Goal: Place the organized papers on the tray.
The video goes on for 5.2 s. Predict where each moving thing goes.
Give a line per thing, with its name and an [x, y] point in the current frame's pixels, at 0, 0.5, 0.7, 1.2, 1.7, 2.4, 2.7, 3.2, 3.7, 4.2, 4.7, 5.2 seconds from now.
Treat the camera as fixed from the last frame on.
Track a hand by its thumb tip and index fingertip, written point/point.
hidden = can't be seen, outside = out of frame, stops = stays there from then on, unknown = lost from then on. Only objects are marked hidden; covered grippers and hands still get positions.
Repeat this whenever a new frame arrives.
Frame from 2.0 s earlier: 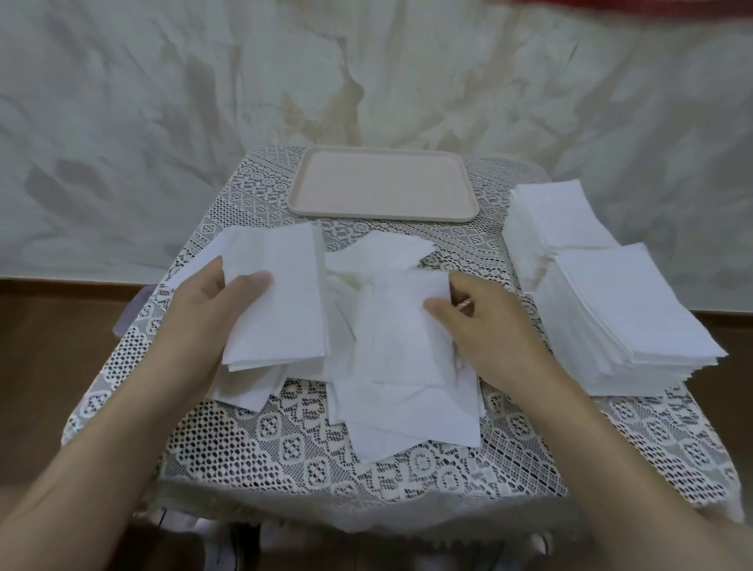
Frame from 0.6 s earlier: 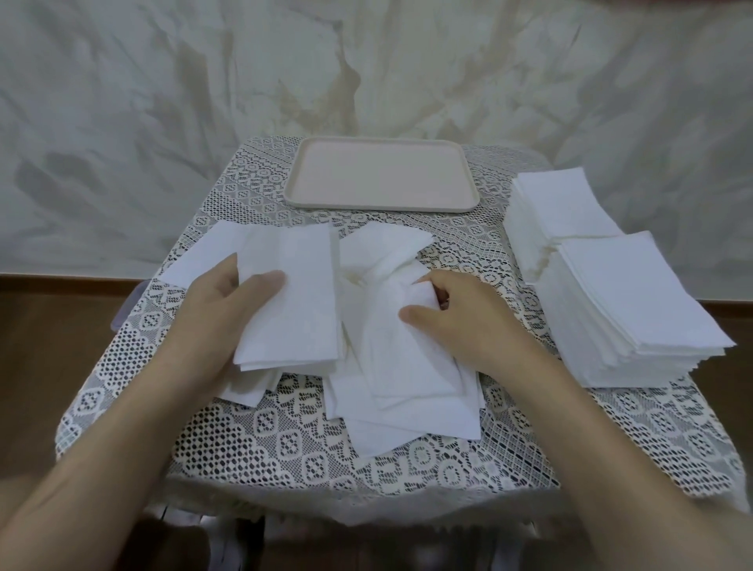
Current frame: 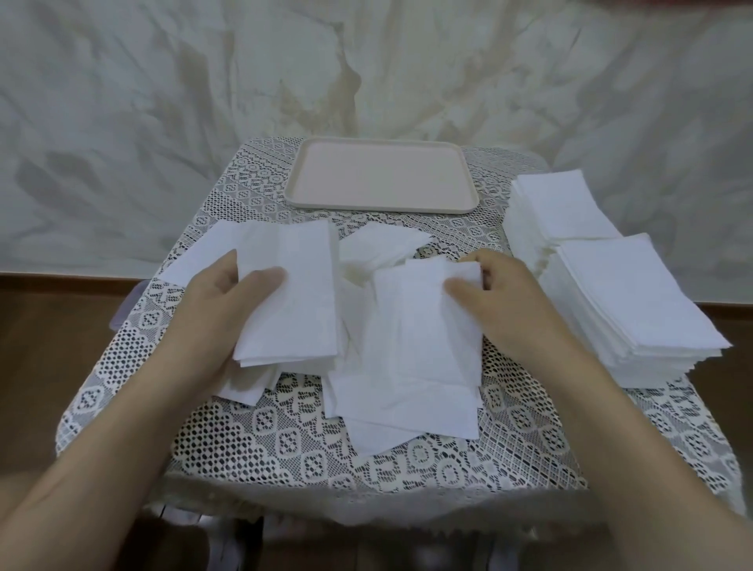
stack of white paper napkins: [288, 292] [283, 291] [282, 291] [290, 297] [320, 298] [320, 302] [351, 311] [363, 315] [316, 294] [297, 303] stops
few white paper napkins: [429, 323] [432, 333] [418, 332] [438, 335] [406, 295] [388, 311] [374, 317] [371, 318] hidden hidden hidden hidden
few white paper napkins: [418, 407] [418, 407] [418, 407] [418, 407] [418, 407] [418, 407] [418, 407] [418, 407] [418, 407] [410, 363] [409, 349] [422, 338]
left hand: [273, 271]/[290, 260] [268, 271]/[283, 259] [268, 272]/[284, 261] [276, 271]/[290, 256] [304, 263]/[314, 242] [306, 266]/[324, 255] [323, 266]/[342, 257] [327, 263]/[329, 250] [298, 271]/[303, 251] [282, 277]/[291, 264] stops
right hand: [448, 283]/[452, 287] [426, 306]/[423, 304] [405, 317]/[414, 312] [427, 316]/[424, 306] [406, 266]/[404, 260] [398, 279]/[405, 295] [381, 284]/[382, 295] [397, 278]/[397, 286] [391, 298]/[397, 299] [403, 337]/[417, 335] [398, 323]/[408, 309] [423, 297]/[434, 297]

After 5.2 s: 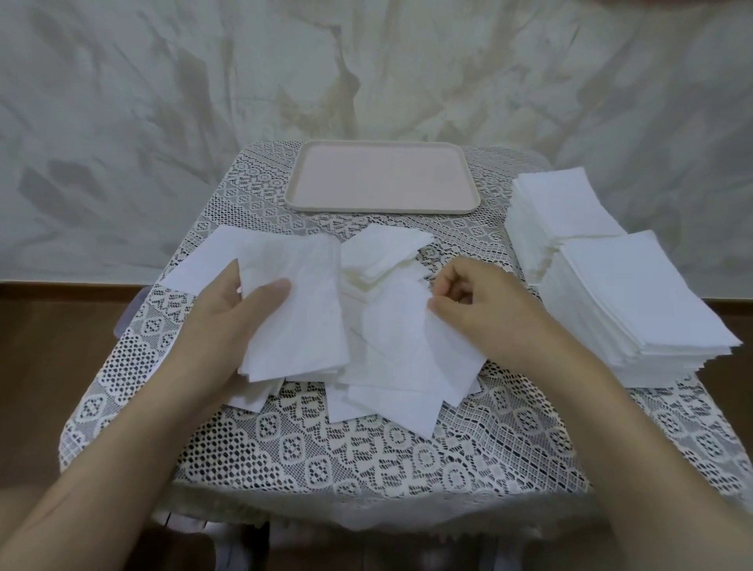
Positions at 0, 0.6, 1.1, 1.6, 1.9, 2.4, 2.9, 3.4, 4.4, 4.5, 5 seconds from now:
stack of white paper napkins: [294, 306] [291, 306] [289, 304] [286, 305] [286, 305] [291, 303] [315, 306] [313, 307] [352, 316] [348, 317] [310, 312]
few white paper napkins: [426, 341] [425, 332] [419, 328] [413, 341] [428, 350] [430, 349] [371, 315] [370, 313] [345, 317] [341, 318] hidden
few white paper napkins: hidden hidden hidden hidden hidden hidden [405, 408] [405, 408] [405, 408] [405, 408] [399, 371]
left hand: [280, 280]/[292, 264] [277, 280]/[288, 263] [275, 279]/[286, 262] [271, 279]/[284, 261] [272, 280]/[284, 260] [268, 271]/[285, 265] [295, 272]/[312, 256] [299, 280]/[318, 262] [322, 284]/[337, 264] [337, 283]/[340, 260] [300, 286]/[303, 273]
right hand: [426, 299]/[437, 299] [423, 313]/[441, 311] [424, 300]/[428, 303] [395, 326]/[420, 325] [418, 336]/[433, 342] [425, 330]/[425, 330] [385, 297]/[385, 296] [392, 285]/[391, 298] [386, 285]/[391, 297] [371, 287]/[379, 299] [408, 332]/[416, 313]

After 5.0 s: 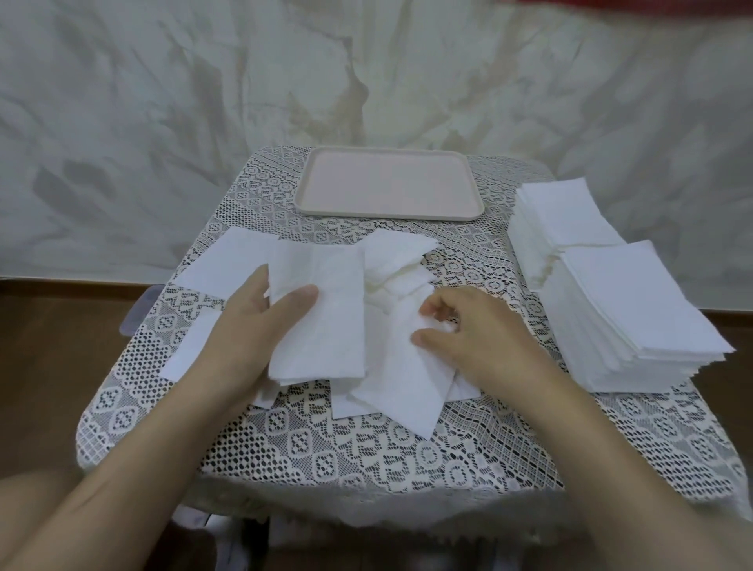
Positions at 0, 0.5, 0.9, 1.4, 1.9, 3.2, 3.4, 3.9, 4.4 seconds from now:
few white paper napkins: [404, 371] [400, 368] [403, 371] [394, 355] [415, 346] [429, 349] [431, 348] [418, 337] [429, 323]
right hand: [413, 334]/[421, 315] [407, 316]/[419, 320] [421, 357]/[442, 341] [394, 338]/[398, 333] [419, 323]/[436, 334] [439, 324]/[457, 327] [440, 322]/[448, 327] [427, 303]/[445, 313] [439, 281]/[441, 297]

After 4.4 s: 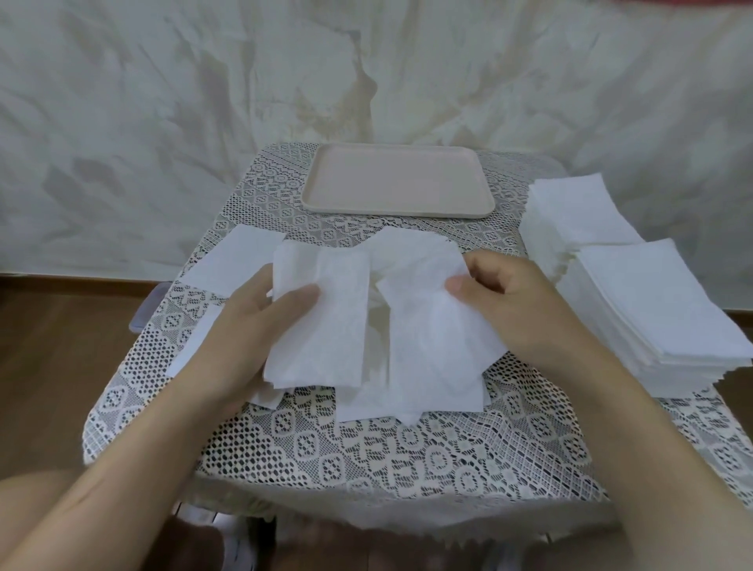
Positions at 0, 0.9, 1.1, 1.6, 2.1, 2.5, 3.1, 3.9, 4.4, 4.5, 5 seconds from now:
stack of white paper napkins: [320, 316] [320, 315] [318, 315] [318, 314] [318, 311] [329, 313] [352, 323] [361, 326] [355, 320] [351, 320] [315, 306]
few white paper napkins: [439, 324] [435, 351] [435, 347] [431, 343] [437, 336] [426, 307] [392, 321] [369, 326] [356, 320] [352, 320] hidden
few white paper napkins: hidden hidden hidden hidden hidden [407, 405] [407, 405] [407, 405] [407, 405] [407, 405] [407, 363]
left hand: [314, 280]/[322, 273] [314, 281]/[323, 272] [314, 282]/[324, 273] [301, 273]/[322, 283] [299, 273]/[317, 272] [307, 278]/[331, 274] [328, 294]/[350, 278] [344, 303]/[355, 277] [350, 295]/[348, 269] [352, 301]/[349, 272] [310, 288]/[314, 272]
right hand: [449, 281]/[451, 297] [438, 327]/[444, 330] [438, 320]/[448, 330] [433, 323]/[427, 317] [441, 313]/[438, 316] [432, 288]/[423, 281] [395, 298]/[392, 300] [387, 299]/[393, 309] [377, 314]/[374, 322] [373, 314]/[371, 324] [406, 333]/[420, 318]

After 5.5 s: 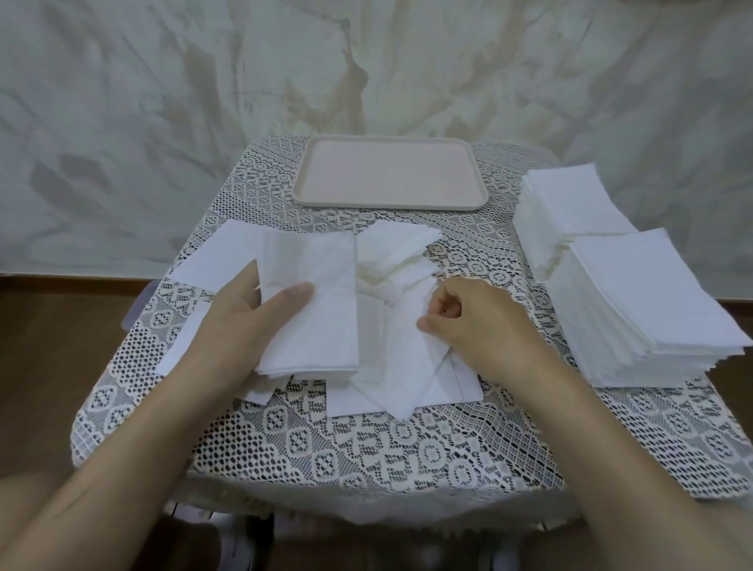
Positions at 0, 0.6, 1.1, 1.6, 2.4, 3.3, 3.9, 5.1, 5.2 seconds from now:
few white paper napkins: [404, 353] [410, 354] [414, 352] [417, 342] [423, 335] [421, 350] [421, 352] [413, 344] [421, 332]
left hand: [304, 283]/[308, 267] [312, 285]/[319, 265] [316, 284]/[323, 264] [316, 280]/[324, 261] [319, 279]/[317, 260] [317, 282]/[317, 263] [314, 281]/[318, 265] [307, 281]/[311, 266] [302, 279]/[308, 264]
right hand: [418, 318]/[433, 316] [432, 325]/[449, 326] [440, 315]/[444, 314] [439, 296]/[447, 304] [447, 294]/[467, 317] [429, 303]/[435, 297] [433, 313]/[439, 323] [419, 319]/[429, 309] [433, 312]/[440, 302]

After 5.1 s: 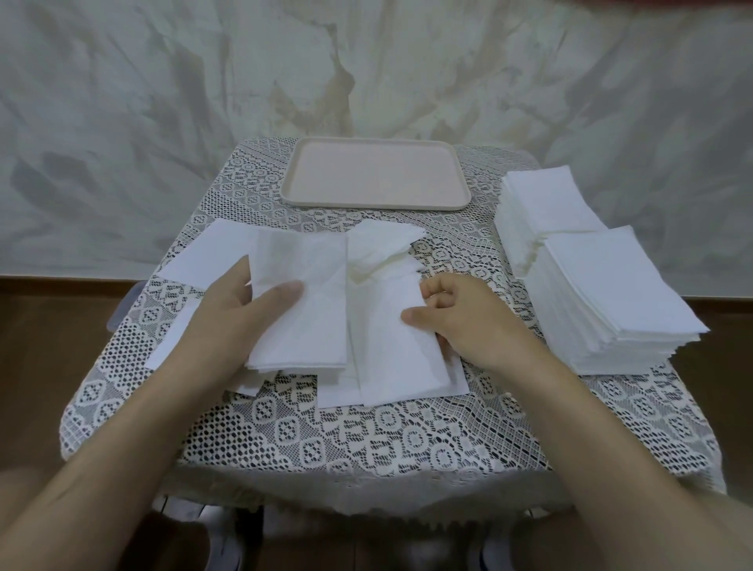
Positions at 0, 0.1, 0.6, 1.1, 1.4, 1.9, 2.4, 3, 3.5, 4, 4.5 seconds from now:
stack of white paper napkins: [299, 299] [296, 297] [292, 297] [294, 296] [296, 296] [312, 295] [304, 296] [304, 296] [310, 297] [340, 302] [346, 302]
few white paper napkins: [398, 337] [405, 324] [407, 327] [417, 321] [435, 312] [418, 281] [410, 322] [413, 314] [421, 277] [358, 297] [355, 301]
left hand: [295, 276]/[299, 262] [290, 274]/[295, 259] [287, 276]/[291, 260] [289, 275]/[294, 258] [290, 275]/[293, 256] [304, 270]/[304, 254] [289, 272]/[296, 266] [290, 271]/[299, 264] [295, 263]/[303, 253] [325, 275]/[336, 261] [318, 283]/[319, 272]
right hand: [404, 313]/[413, 303] [417, 306]/[424, 296] [408, 294]/[408, 277] [415, 289]/[416, 277] [430, 292]/[434, 303] [418, 262]/[404, 253] [405, 308]/[424, 312] [415, 293]/[411, 301] [417, 261]/[415, 239] [368, 276]/[368, 271] [390, 278]/[401, 283]

